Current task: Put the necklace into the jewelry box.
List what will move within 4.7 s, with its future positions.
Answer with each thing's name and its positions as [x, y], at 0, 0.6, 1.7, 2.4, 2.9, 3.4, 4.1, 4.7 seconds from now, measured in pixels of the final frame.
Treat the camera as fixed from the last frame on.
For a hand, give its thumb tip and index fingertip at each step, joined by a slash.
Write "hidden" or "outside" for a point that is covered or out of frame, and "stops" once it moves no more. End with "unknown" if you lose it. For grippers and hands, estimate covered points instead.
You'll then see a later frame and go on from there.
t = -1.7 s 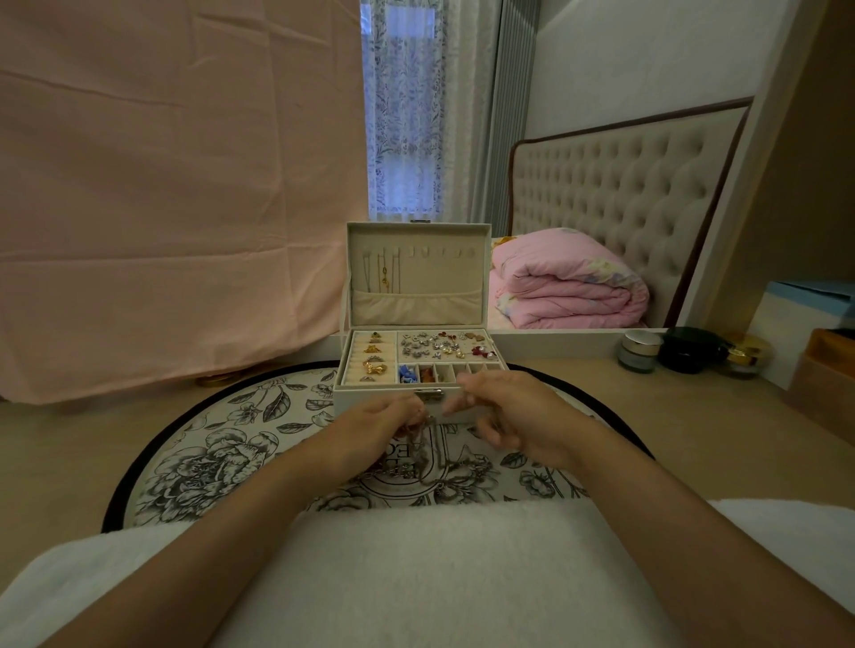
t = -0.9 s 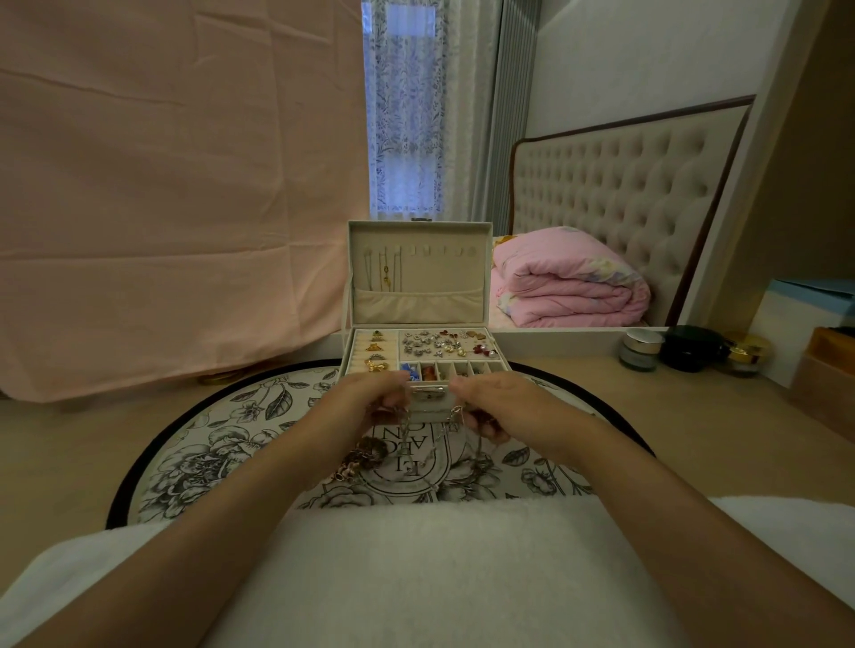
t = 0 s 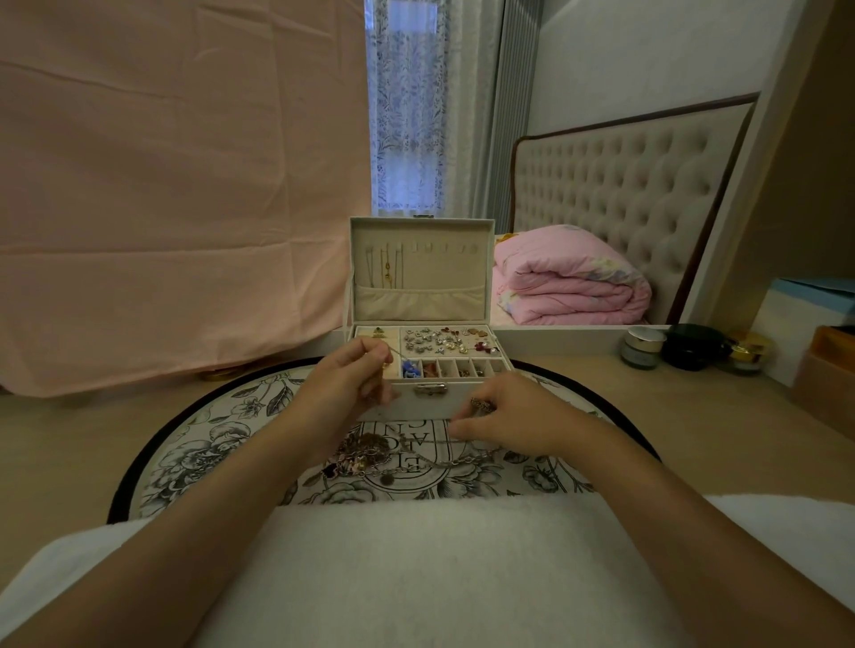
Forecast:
silver chain necklace: [436, 430] [462, 383] [430, 455] [447, 385] [453, 437] [436, 442] [450, 397] [453, 437]
left hand: [386, 350]/[392, 365] [413, 372]/[409, 399] [417, 443]/[420, 449] [397, 389]/[393, 403] [395, 410]/[379, 436] [425, 432]/[428, 424] [407, 379]/[413, 377] [380, 423]/[377, 424]
right hand: [443, 428]/[448, 426] [497, 335]/[493, 366] [441, 450]/[439, 450] [503, 352]/[499, 373] [529, 417]/[537, 414] [455, 432]/[454, 431] [488, 350]/[495, 376] [521, 414]/[525, 411]

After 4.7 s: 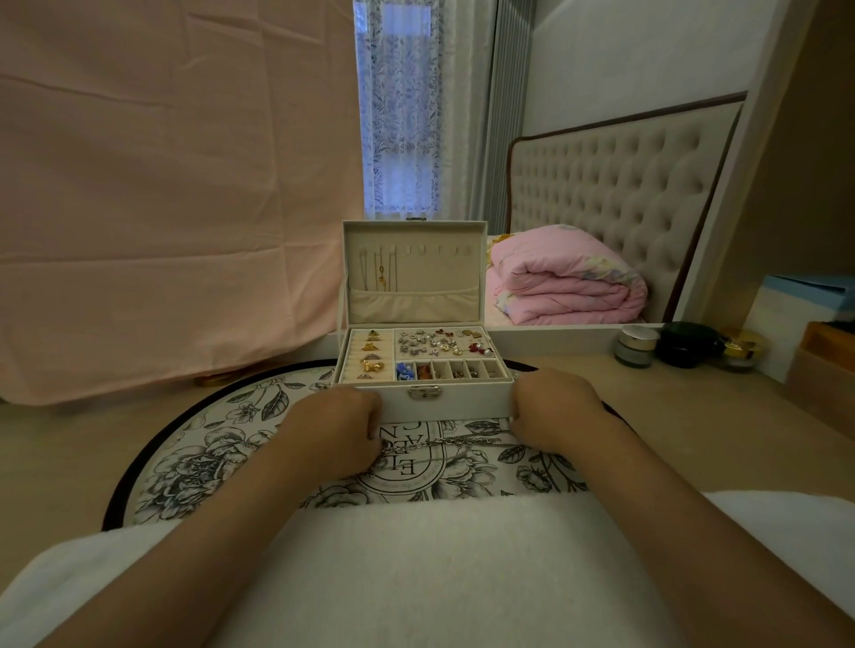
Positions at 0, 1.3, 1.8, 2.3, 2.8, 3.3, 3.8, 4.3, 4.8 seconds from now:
silver chain necklace: [448, 438] [445, 435] [443, 439] [433, 444] [453, 443] [470, 368] [446, 352] [451, 379] [446, 412]
left hand: [374, 426]/[371, 426] [362, 396]/[361, 403] [421, 441]/[420, 444] [370, 414]/[351, 442] [459, 452]/[459, 425] [458, 363]/[463, 374] [437, 360]/[447, 369] [444, 389]/[446, 389] [437, 411]/[450, 415]
right hand: [515, 415]/[519, 411] [504, 400]/[521, 416] [461, 442]/[463, 438] [489, 443]/[485, 446] [462, 440]/[466, 448] [472, 363]/[475, 380] [451, 342]/[449, 354] [459, 374]/[455, 372] [457, 409]/[448, 405]

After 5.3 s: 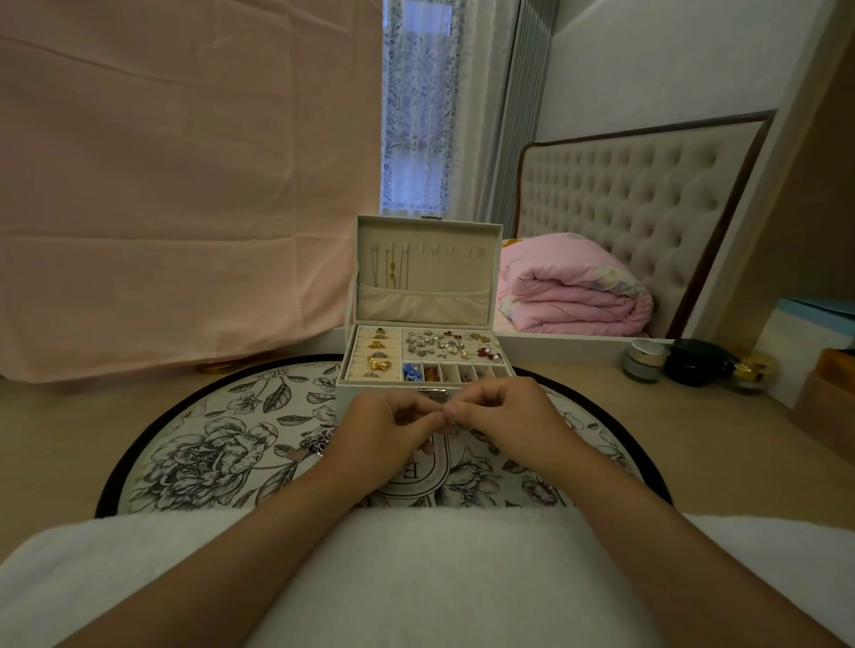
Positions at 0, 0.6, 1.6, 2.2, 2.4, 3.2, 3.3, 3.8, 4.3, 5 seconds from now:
silver chain necklace: [446, 417] [450, 426] [441, 408] [447, 421] [447, 421] [447, 425] [456, 450] [485, 429] [520, 449] [496, 432]
left hand: [445, 416]/[449, 415] [439, 417]/[447, 419] [423, 402]/[433, 397] [436, 407]/[442, 412] [428, 409]/[444, 401] [424, 423]/[430, 423] [425, 434]/[437, 436] [471, 406]/[483, 409] [526, 439]/[522, 432] [491, 401]/[494, 396]
right hand: [445, 405]/[444, 407] [454, 406]/[454, 426] [442, 415]/[446, 434] [459, 395]/[461, 427] [456, 398]/[452, 415] [480, 382]/[490, 404] [479, 401]/[475, 422] [499, 413]/[495, 417] [533, 440]/[524, 440] [470, 418]/[463, 417]

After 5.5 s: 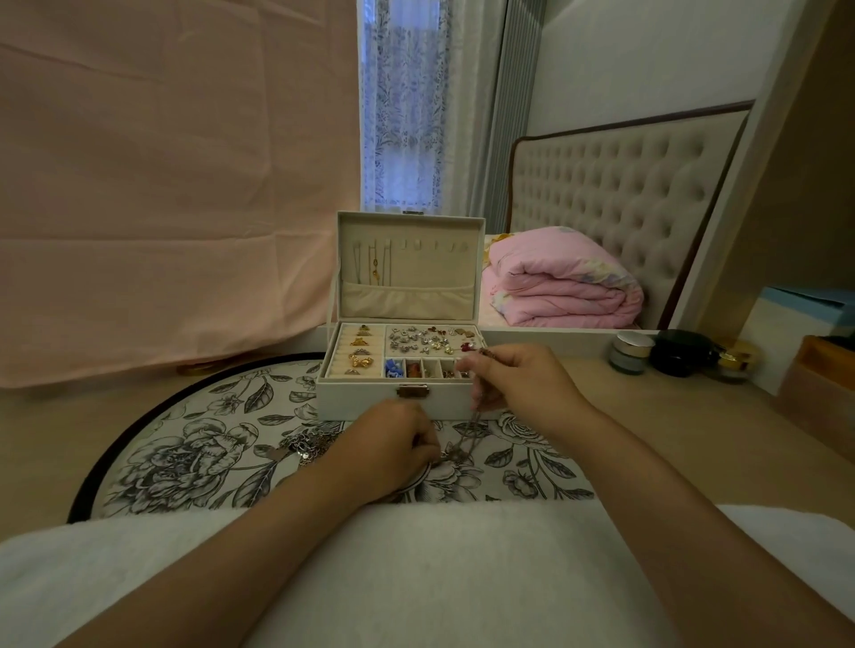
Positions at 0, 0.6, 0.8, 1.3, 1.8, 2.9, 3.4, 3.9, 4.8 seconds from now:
silver chain necklace: [461, 438] [432, 440] [431, 451] [458, 457] [439, 396] [445, 408] [437, 413] [436, 409] [439, 404]
left hand: [443, 447]/[439, 452] [413, 421]/[398, 431] [385, 419]/[370, 431] [454, 454]/[457, 443] [423, 384]/[424, 398] [440, 410]/[456, 398] [431, 410]/[437, 410] [430, 408]/[436, 408] [438, 400]/[440, 397]
right hand: [467, 356]/[457, 370] [452, 412]/[458, 430] [459, 437]/[454, 441] [468, 453]/[466, 451] [451, 405]/[450, 416] [447, 390]/[440, 402] [440, 414]/[435, 405] [443, 412]/[441, 404] [439, 396]/[435, 402]

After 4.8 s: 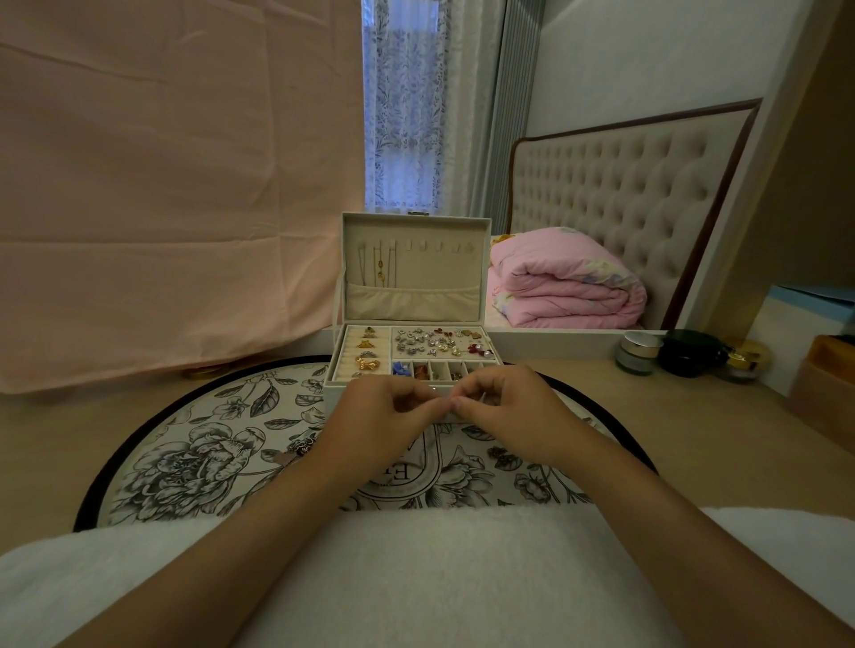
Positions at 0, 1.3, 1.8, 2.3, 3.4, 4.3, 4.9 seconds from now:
silver chain necklace: [449, 406] [439, 433] [442, 433] [436, 426] hidden [407, 444] [400, 414]
tangled bunch of necklaces: [305, 448] [305, 448] hidden hidden [312, 474] [373, 462] [357, 449]
left hand: [448, 402]/[450, 399] [439, 409]/[438, 424] [444, 412]/[441, 431] [431, 394]/[440, 412] [306, 430]/[356, 444] [416, 473]/[428, 446] [395, 345]/[403, 370]
right hand: [449, 399]/[445, 404] [443, 416]/[436, 417] [446, 420]/[442, 422] [441, 403]/[471, 445] [382, 451]/[360, 466] [408, 435]/[415, 455] [413, 452]/[405, 414]

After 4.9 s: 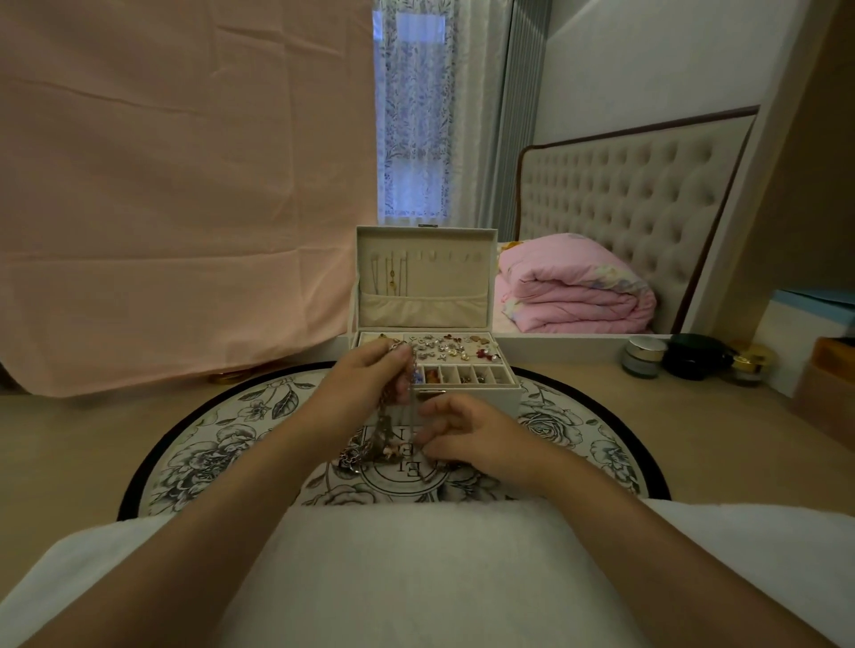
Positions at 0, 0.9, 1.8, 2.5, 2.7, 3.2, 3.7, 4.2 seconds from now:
silver chain necklace: [413, 414] [444, 397] [458, 422] [468, 474] [466, 476] [443, 448] [443, 470] [430, 456]
tangled bunch of necklaces: [375, 442] [386, 450] [389, 449] [400, 454] [397, 452] [391, 452] [357, 454] [375, 459]
left hand: [407, 350]/[415, 373] [394, 357]/[398, 382] [429, 367]/[448, 391] [367, 430]/[417, 427] [388, 463]/[415, 431] [375, 451]/[394, 443] [319, 433]/[336, 428] [364, 447]/[366, 449]
right hand: [425, 451]/[417, 415] [476, 403]/[475, 427] [474, 446]/[468, 448] [494, 444]/[502, 476] [466, 435]/[482, 449] [449, 415]/[455, 450] [422, 434]/[456, 463] [455, 463]/[475, 466]

